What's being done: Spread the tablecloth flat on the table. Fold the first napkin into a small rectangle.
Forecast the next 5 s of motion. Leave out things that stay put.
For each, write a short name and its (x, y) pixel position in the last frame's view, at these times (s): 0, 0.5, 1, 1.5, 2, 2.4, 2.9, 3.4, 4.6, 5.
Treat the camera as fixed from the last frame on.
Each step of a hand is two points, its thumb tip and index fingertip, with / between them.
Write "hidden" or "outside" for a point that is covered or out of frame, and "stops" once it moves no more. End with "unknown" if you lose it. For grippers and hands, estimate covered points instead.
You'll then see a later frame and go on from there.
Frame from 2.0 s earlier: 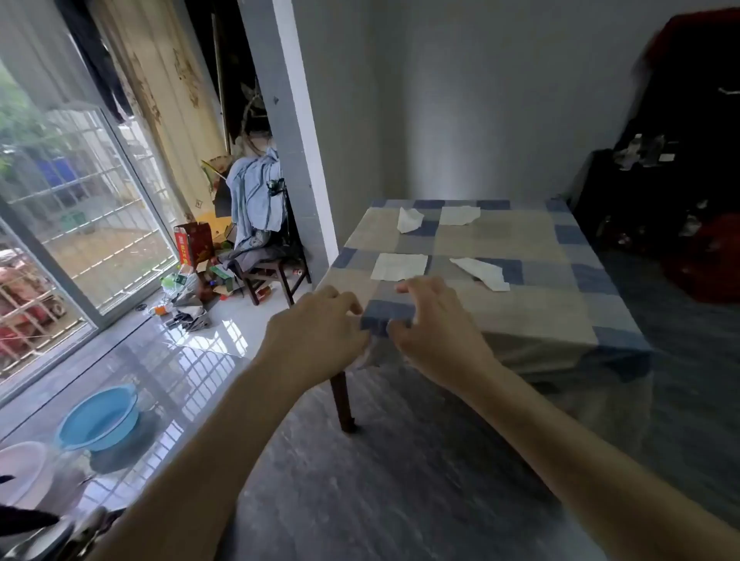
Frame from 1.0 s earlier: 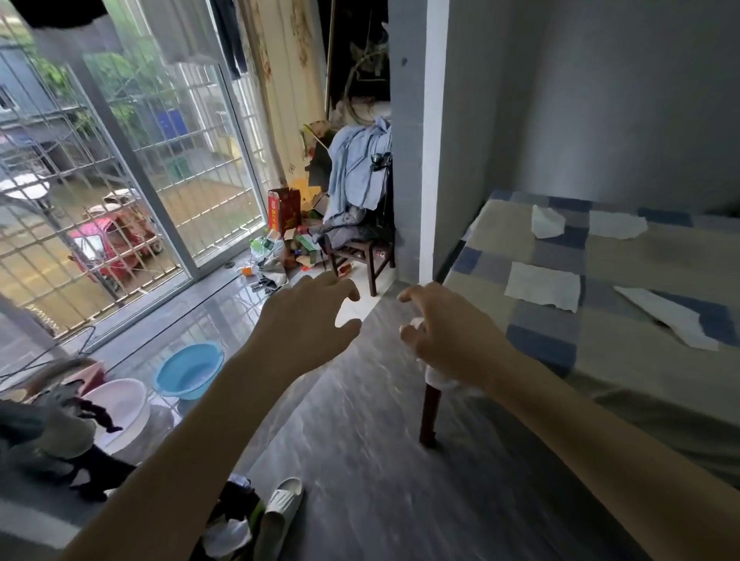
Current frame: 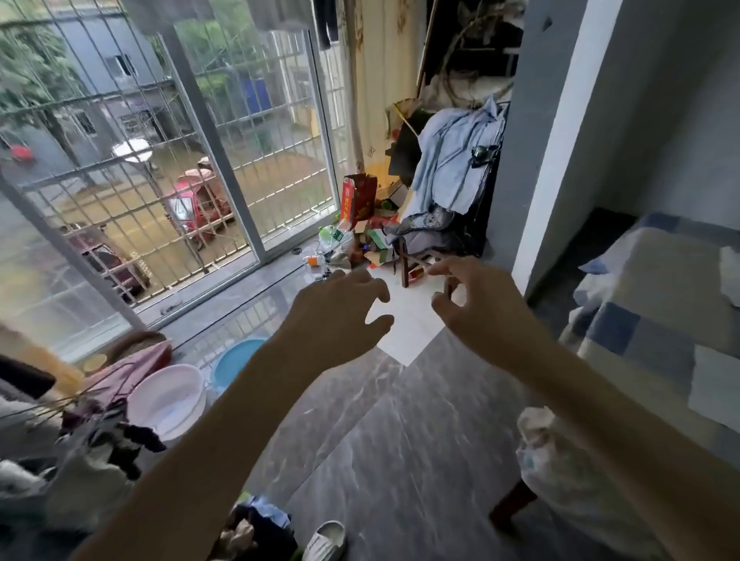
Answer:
white square paper napkin: (719, 385) (719, 385) (719, 385) (719, 385) (719, 385) (719, 385) (719, 385) (719, 385) (720, 371) (663, 343)
left hand: (395, 311)/(390, 294) (453, 233)/(449, 223) (463, 187)/(464, 182) (464, 164)/(467, 163) (544, 167)/(548, 170) (635, 214)/(647, 215) (689, 314)/(721, 323) (690, 345)/(732, 361) (697, 343)/(696, 348) (632, 313)/(638, 321)
right hand: (431, 294)/(426, 268) (479, 222)/(472, 205) (482, 183)/(479, 173) (472, 161)/(474, 155) (561, 171)/(569, 164) (665, 227)/(684, 224) (719, 333)/outside (698, 372)/(720, 405) (685, 373)/(680, 373) (622, 335)/(633, 344)

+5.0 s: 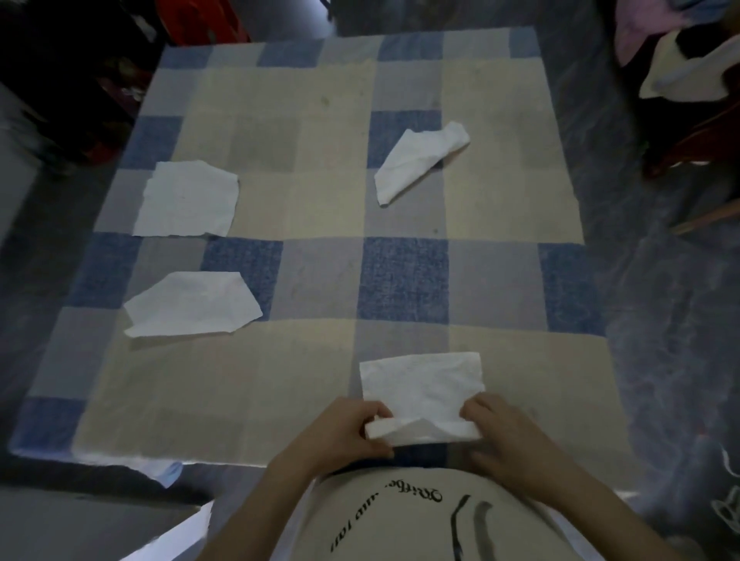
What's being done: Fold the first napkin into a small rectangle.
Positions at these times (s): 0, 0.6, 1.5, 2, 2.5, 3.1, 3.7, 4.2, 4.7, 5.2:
white square paper napkin: (422, 397) (429, 324) (417, 298) (418, 295) (418, 300) (420, 302) (420, 307) (420, 308) (420, 302) (420, 294)
left hand: (396, 452)/(391, 434) (377, 299)/(374, 310) (414, 305)/(412, 272) (421, 293)/(419, 259) (423, 300)/(416, 266) (409, 334)/(409, 301) (383, 367)/(381, 341) (375, 368)/(374, 350) (400, 355)/(384, 331) (383, 317)/(378, 315)
right hand: (462, 459)/(463, 437) (468, 289)/(463, 289) (410, 306)/(416, 274) (410, 279)/(416, 246) (413, 295)/(423, 263) (413, 321)/(416, 288) (487, 342)/(500, 304) (477, 358)/(481, 350) (476, 339)/(476, 340) (454, 339)/(462, 327)

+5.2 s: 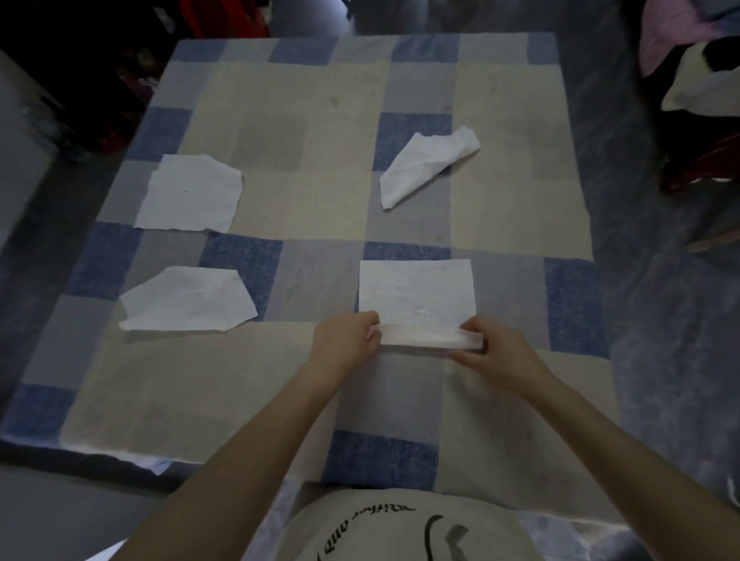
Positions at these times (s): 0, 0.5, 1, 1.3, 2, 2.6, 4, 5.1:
white square paper napkin: (419, 304) (418, 288) (418, 284) (419, 283) (417, 282) (416, 287) stops
left hand: (379, 325)/(374, 323) (368, 276)/(364, 280) (364, 263)/(361, 263) (398, 282)/(410, 266) (432, 303)/(425, 262) (418, 294)/(425, 262) (429, 289)/(430, 262) (389, 297)/(379, 261)
right hand: (451, 353)/(459, 341) (467, 268)/(469, 284) (464, 261)/(471, 270) (464, 262)/(472, 270) (439, 240)/(440, 230) (426, 287)/(430, 257) (439, 290)/(448, 263) (441, 286)/(448, 255)

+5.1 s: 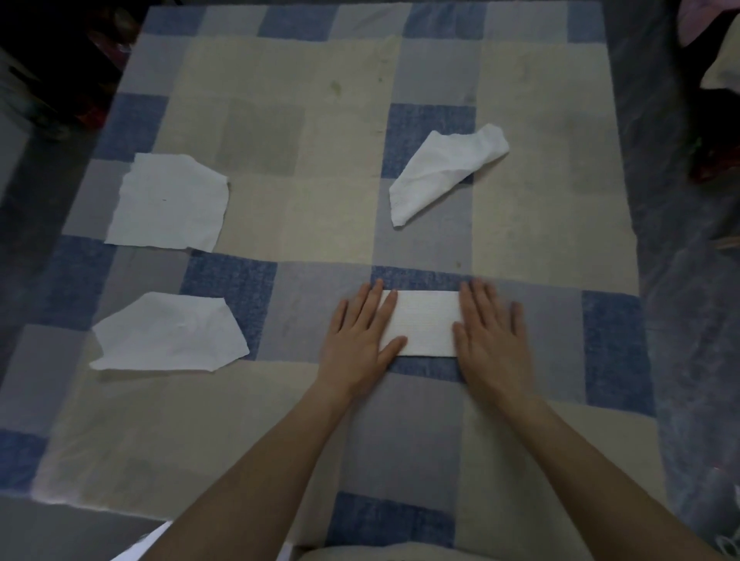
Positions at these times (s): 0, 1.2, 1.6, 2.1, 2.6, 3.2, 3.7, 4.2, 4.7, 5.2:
white square paper napkin: (425, 324) (433, 324) (434, 324) (441, 337) (456, 370) (452, 368) (435, 392) (433, 401) stops
left hand: (401, 335)/(388, 291) (412, 346)/(390, 287) (412, 346)/(391, 287) (433, 342)/(430, 276) (424, 400)/(424, 395) (435, 410)/(457, 376) (404, 377)/(410, 362) (406, 380)/(404, 371) (400, 390)/(400, 370) (434, 420)/(454, 390)
right hand: (461, 324)/(469, 286) (464, 318)/(473, 295) (469, 318)/(472, 298) (463, 336)/(467, 331) (465, 325)/(473, 317) (491, 327)/(491, 325) (459, 397)/(461, 390) (452, 440)/(452, 432) (442, 444)/(444, 434) (445, 448)/(443, 435)

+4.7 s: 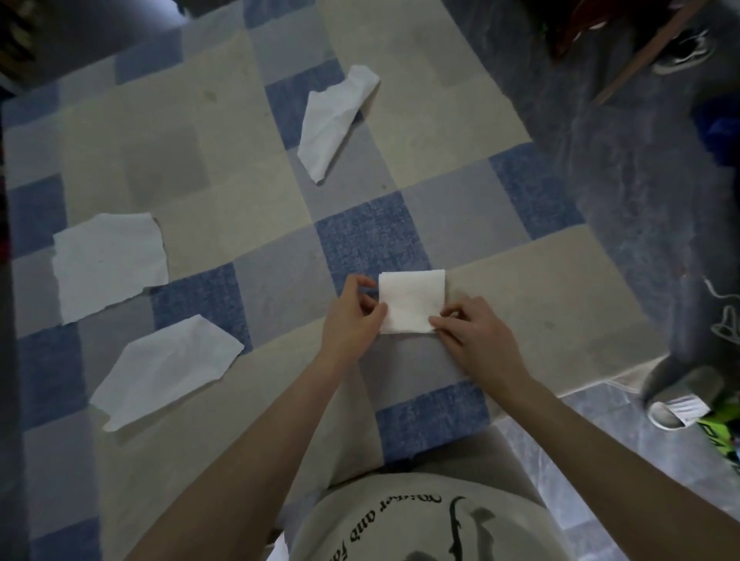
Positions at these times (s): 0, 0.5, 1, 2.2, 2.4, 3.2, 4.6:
white square paper napkin: (412, 302) (414, 301) (415, 297) (417, 292) (413, 301) (414, 297) (412, 317)
left hand: (383, 305)/(375, 288) (422, 313)/(427, 284) (425, 318)/(419, 276) (416, 289)/(403, 249) (433, 298)/(433, 261) (394, 302)/(386, 265) (371, 311)/(389, 305)
right hand: (438, 328)/(436, 320) (440, 328)/(435, 321) (419, 294)/(419, 267) (426, 299)/(437, 262) (429, 303)/(433, 263) (395, 305)/(399, 266) (448, 320)/(442, 312)

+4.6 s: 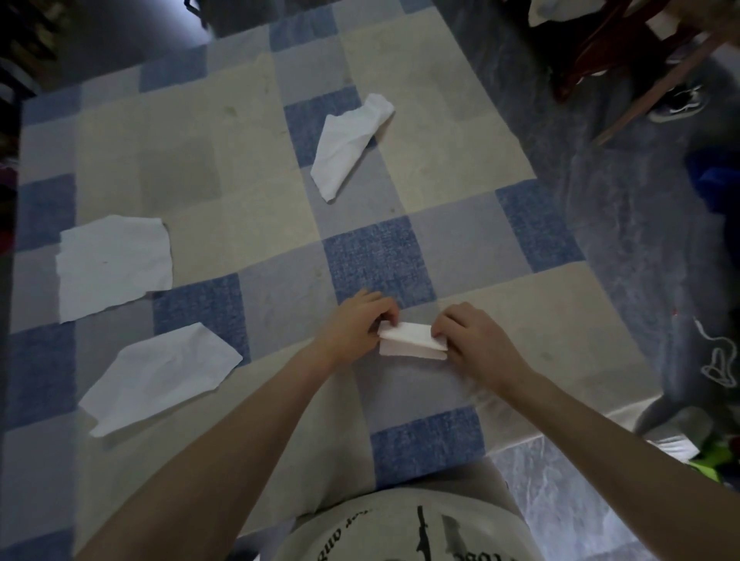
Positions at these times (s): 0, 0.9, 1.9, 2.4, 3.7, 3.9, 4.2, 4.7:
white square paper napkin: (413, 340) (414, 343) (413, 339) (419, 342) (411, 342) (409, 345) (418, 367) (455, 369)
left hand: (372, 331)/(390, 326) (413, 380)/(417, 340) (416, 394)/(420, 337) (426, 344)/(412, 300) (394, 351)/(395, 313) (391, 353)/(394, 328) (404, 359)/(404, 342) (445, 385)/(446, 394)
right hand: (448, 345)/(442, 337) (445, 348)/(442, 344) (400, 372)/(419, 326) (418, 380)/(434, 331) (423, 361)/(433, 330) (422, 342)/(430, 328) (427, 363)/(427, 359) (472, 353)/(469, 346)

